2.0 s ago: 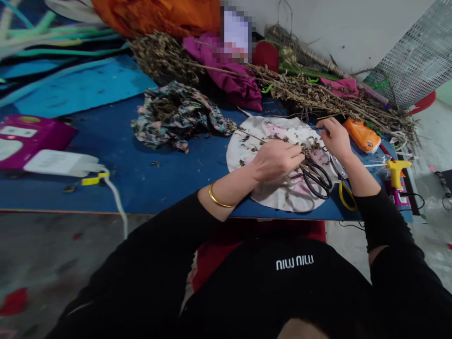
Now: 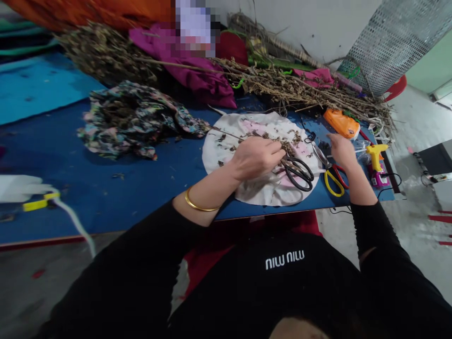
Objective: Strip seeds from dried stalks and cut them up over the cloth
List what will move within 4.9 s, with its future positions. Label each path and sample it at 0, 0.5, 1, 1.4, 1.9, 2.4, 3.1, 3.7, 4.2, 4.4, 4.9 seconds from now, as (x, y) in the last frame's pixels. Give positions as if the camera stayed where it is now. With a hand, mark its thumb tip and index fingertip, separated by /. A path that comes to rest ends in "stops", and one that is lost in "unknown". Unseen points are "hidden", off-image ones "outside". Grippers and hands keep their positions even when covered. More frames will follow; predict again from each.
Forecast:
large black scissors: (290, 165) (290, 165) (290, 165) (290, 165) (287, 151) (312, 131) (295, 143) (290, 146) (288, 148) stops
thin dried stalk: (242, 140) (240, 139) (241, 139) (243, 140) (241, 134) (264, 133) (264, 136) (263, 138) (264, 143) stops
left hand: (281, 154)/(276, 156) (281, 153)/(277, 158) (281, 154)/(277, 157) (283, 153)/(278, 157) (274, 141)/(270, 144) (271, 129)/(266, 136) (263, 136)/(267, 143) (265, 142)/(268, 152) (269, 144)/(268, 155) (270, 147)/(269, 156) (266, 144)/(268, 155)
right hand: (333, 143)/(325, 138) (322, 148)/(320, 140) (323, 141)/(320, 141) (317, 133)/(313, 134) (293, 164)/(282, 140) (303, 143)/(302, 128) (293, 156)/(293, 141) (296, 158)/(291, 143) (296, 160)/(290, 146) stops

